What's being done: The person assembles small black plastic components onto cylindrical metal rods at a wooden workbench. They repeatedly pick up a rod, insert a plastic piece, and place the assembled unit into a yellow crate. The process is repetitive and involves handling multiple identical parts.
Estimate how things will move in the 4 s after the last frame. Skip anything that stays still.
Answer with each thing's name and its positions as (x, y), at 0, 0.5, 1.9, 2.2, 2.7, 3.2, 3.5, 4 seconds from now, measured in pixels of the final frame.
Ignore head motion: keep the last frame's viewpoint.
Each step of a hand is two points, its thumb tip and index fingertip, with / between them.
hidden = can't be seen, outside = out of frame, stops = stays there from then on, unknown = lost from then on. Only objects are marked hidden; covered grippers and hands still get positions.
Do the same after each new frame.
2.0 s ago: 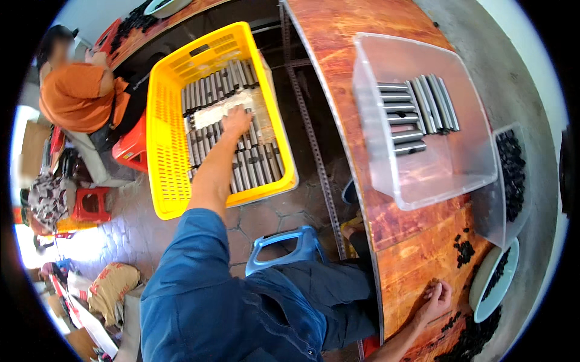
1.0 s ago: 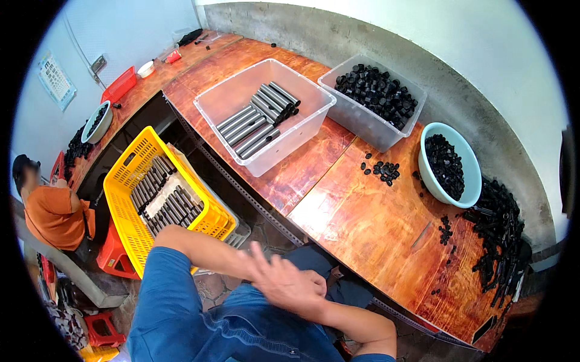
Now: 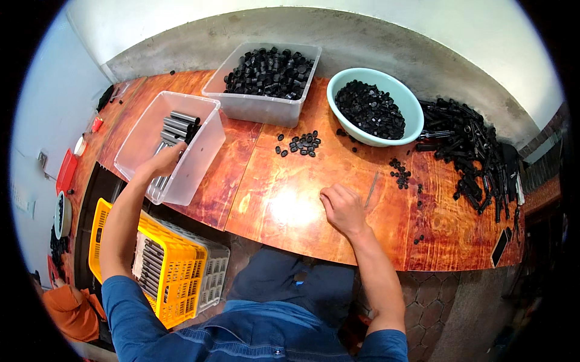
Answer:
gray metal tube with side hole: (196, 163) (239, 151) (327, 164) (326, 163) (323, 165) stops
long black plastic insert: hidden hidden hidden hidden (371, 182) (335, 180) stops
left hand: (185, 161)/(188, 145) (233, 120)/(247, 116) (317, 144)/(327, 147) (319, 142)/(331, 143) (319, 145)/(331, 142) (326, 157)/(329, 147) stops
right hand: (325, 196)/(328, 195) (326, 196)/(327, 194) (425, 152)/(427, 147) (429, 162)/(432, 157) (375, 208)/(385, 193) (328, 207)/(336, 193) (326, 206)/(333, 193) (326, 201)/(330, 195)

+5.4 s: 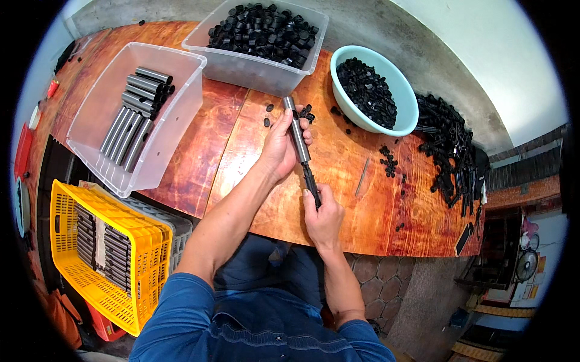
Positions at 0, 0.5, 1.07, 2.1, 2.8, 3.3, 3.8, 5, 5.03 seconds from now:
gray metal tube with side hole: (296, 129) (309, 130) (339, 124) (356, 138) (355, 137) (356, 137) (356, 137) (276, 132) (276, 133)
long black plastic insert: (311, 184) (316, 186) (324, 183) (318, 183) (318, 180) (317, 180) (319, 179) (303, 184) (304, 186)
left hand: (288, 109)/(301, 108) (303, 120)/(318, 123) (338, 163)/(344, 152) (336, 165)/(345, 164) (335, 162)/(342, 163) (334, 162)/(342, 161) (333, 164)/(341, 163) (256, 109)/(276, 117) (255, 109)/(276, 116)
right hand: (309, 191)/(314, 188) (313, 191)/(318, 189) (351, 174)/(353, 173) (364, 133)/(352, 132) (360, 133)/(351, 130) (358, 134)/(350, 131) (357, 134)/(348, 131) (357, 176)/(341, 168) (358, 184)/(343, 173)

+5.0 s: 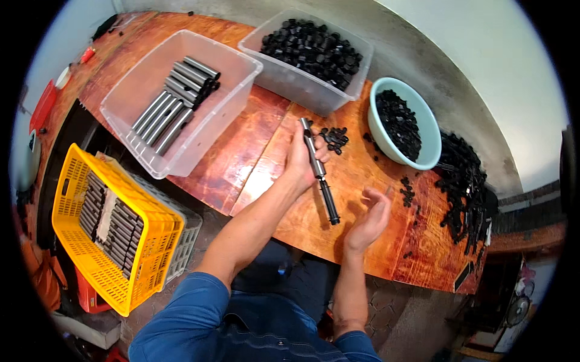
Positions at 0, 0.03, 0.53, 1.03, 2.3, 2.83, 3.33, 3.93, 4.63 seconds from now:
gray metal tube with side hole: (312, 148) (312, 148) (316, 153) (335, 169) (336, 172) (338, 175) (345, 173) stops
long black plastic insert: (328, 201) (328, 202) (331, 203) (336, 204) (332, 210) (335, 210) (348, 208) stops
left hand: (297, 122)/(314, 133) (296, 122)/(314, 133) (300, 127)/(319, 138) (325, 141)/(344, 155) (328, 144)/(347, 161) (332, 146)/(349, 161) (349, 155)/(353, 158) (357, 162)/(353, 158) (355, 163)/(352, 157)
right hand: (381, 200)/(367, 191) (381, 208)/(368, 196) (370, 225)/(373, 198) (372, 192)/(369, 173) (328, 214)/(337, 216) (331, 212)/(337, 215) (345, 211)/(351, 209) stops

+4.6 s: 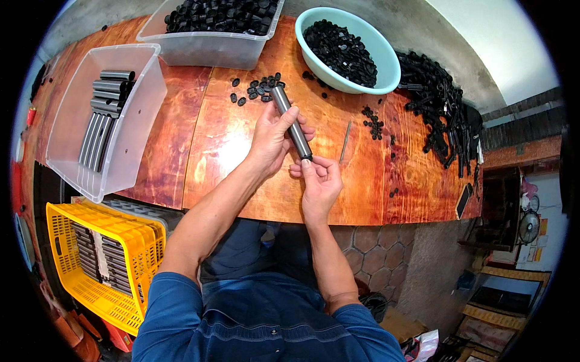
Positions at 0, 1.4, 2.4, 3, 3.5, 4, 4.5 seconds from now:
gray metal tube with side hole: (292, 123) (297, 147) (298, 110) (290, 105) (284, 101) (278, 108) (275, 119)
round black plastic end cap: hidden hidden hidden hidden hidden (226, 62) (252, 98)
left hand: (295, 107)/(292, 102) (320, 150)/(305, 159) (217, 19)/(214, 7) (193, 38)/(194, 34) (173, 17)/(183, 10) (227, 48)/(230, 45) (250, 84)/(247, 75)
right hand: (306, 160)/(311, 158) (305, 165)/(307, 160) (294, 120)/(303, 113) (289, 120)/(302, 111) (285, 117)/(296, 107) (280, 122)/(287, 105) (281, 135)/(287, 121)

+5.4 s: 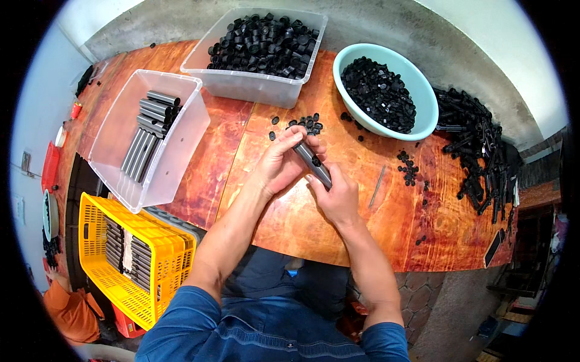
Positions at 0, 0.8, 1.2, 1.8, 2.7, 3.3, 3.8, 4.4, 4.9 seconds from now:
gray metal tube with side hole: (314, 163) (311, 168) (315, 156) (300, 155) (287, 149) (272, 140) (295, 147) (305, 159) (305, 159)
left hand: (295, 132)/(304, 132) (297, 135)/(317, 138) (292, 124)/(313, 132) (290, 120)/(290, 112) (271, 124)/(283, 126) (251, 119)/(262, 110) (310, 130)/(308, 122) (323, 148)/(322, 137) (318, 141)/(323, 135)
right hand: (311, 177)/(322, 170) (310, 182)/(317, 173) (320, 163)/(311, 163) (319, 164)/(308, 162) (284, 162)/(298, 147) (328, 134)/(329, 132) (325, 149)/(326, 144) (329, 152)/(328, 146) (326, 157)/(329, 146)

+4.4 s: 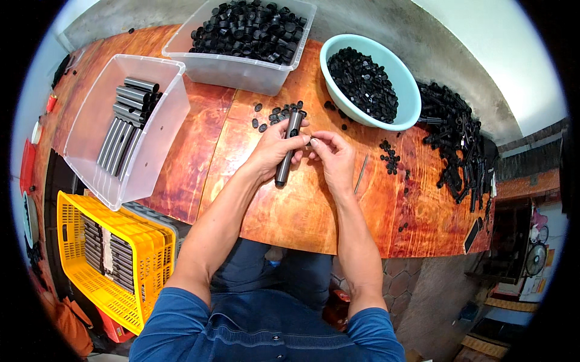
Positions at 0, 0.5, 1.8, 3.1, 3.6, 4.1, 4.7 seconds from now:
gray metal tube with side hole: (288, 148) (288, 147) (295, 154) (281, 136) (288, 137) (291, 140) (292, 130)
small black oval button: (311, 141) (308, 139) (303, 141) hidden hidden hidden (289, 117)
left hand: (308, 136)/(305, 125) (303, 129)/(306, 124) (301, 127)/(311, 129) (279, 114)/(283, 106) (284, 116)/(289, 111) (288, 122)/(288, 108) (288, 120)/(296, 109)
right hand: (313, 140)/(312, 134) (310, 145)/(314, 134) (306, 147)/(310, 139) (279, 160)/(288, 147) (289, 154)/(296, 142) (294, 158)/(301, 144) (295, 153)/(303, 142)

